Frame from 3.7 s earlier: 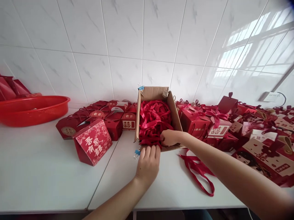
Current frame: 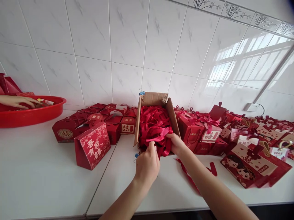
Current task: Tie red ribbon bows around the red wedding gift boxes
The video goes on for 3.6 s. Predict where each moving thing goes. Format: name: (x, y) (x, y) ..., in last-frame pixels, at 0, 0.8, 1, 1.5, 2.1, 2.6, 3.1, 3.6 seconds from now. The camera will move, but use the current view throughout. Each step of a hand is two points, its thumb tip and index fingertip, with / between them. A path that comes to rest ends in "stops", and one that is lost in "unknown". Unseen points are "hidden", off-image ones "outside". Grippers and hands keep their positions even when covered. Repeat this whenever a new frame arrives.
open cardboard box: (155, 124) (155, 124) (155, 124) (157, 124) (161, 132) stops
small red handle strap with gold stud: hidden hidden (149, 130) (130, 131) (168, 215) outside outside outside
long red satin ribbon: hidden (152, 164) (153, 161) (151, 154) (160, 166) stops
left hand: (153, 149)/(155, 144) (156, 134)/(156, 132) (150, 132)/(146, 128) (130, 136)/(116, 134) outside outside outside outside

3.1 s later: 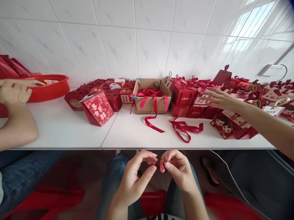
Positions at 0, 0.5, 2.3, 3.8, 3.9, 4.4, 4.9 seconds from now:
red floral gift box with gold characters: (97, 109) (97, 109) (100, 109) (166, 164) stops
small red handle strap with gold stud: (161, 165) (160, 176) (167, 176) (166, 157) (166, 159) (166, 156) (166, 154)
left hand: (155, 168)/(157, 159) (159, 174)/(163, 175) (98, 102)/(79, 96) (161, 159)/(165, 160) (164, 166)/(165, 162) (170, 167)/(162, 145) (163, 158)/(160, 149)
right hand: (164, 165)/(167, 164) (165, 176)/(166, 176) (171, 172)/(170, 175) (172, 157)/(182, 147) (170, 160)/(179, 147) (173, 156)/(177, 159) (171, 157)/(173, 157)

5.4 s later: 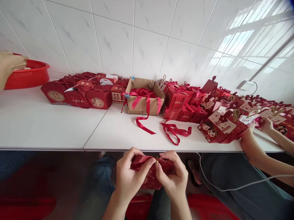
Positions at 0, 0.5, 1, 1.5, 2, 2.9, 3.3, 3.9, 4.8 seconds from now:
red floral gift box with gold characters: (151, 172) (151, 174) (148, 173) (149, 174) (151, 169) (151, 168) (152, 166) (152, 165) (152, 163)
small red handle strap with gold stud: (152, 159) (149, 161) (144, 159) (145, 157) (139, 167) (145, 172) (142, 179) (144, 178) (149, 172)
left hand: (151, 157)/(144, 162) (155, 162)/(148, 165) (150, 160)/(141, 168) (140, 159)/(139, 151) (144, 164)/(149, 162) (148, 170)/(153, 166) (146, 174)/(149, 177) (148, 173)/(150, 175) (148, 168)/(146, 158)
right hand: (158, 163)/(160, 159) (159, 164)/(162, 158) (152, 164)/(161, 152) (155, 161)/(160, 163) (152, 170)/(157, 172) (153, 174)/(159, 172) (153, 177)/(160, 180) (154, 175)/(164, 179) (157, 170)/(175, 174)

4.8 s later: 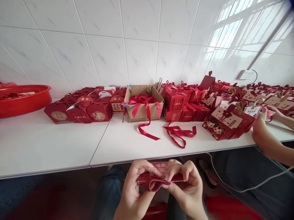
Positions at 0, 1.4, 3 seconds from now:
red floral gift box with gold characters: (160, 174) (154, 169) (148, 184)
small red handle strap with gold stud: (157, 185) (152, 163) (147, 170)
left hand: (156, 181)/(152, 170) (153, 165)/(151, 162) (146, 169)/(150, 166)
right hand: (165, 181)/(186, 183) (156, 170)/(155, 164) (148, 178)/(148, 176)

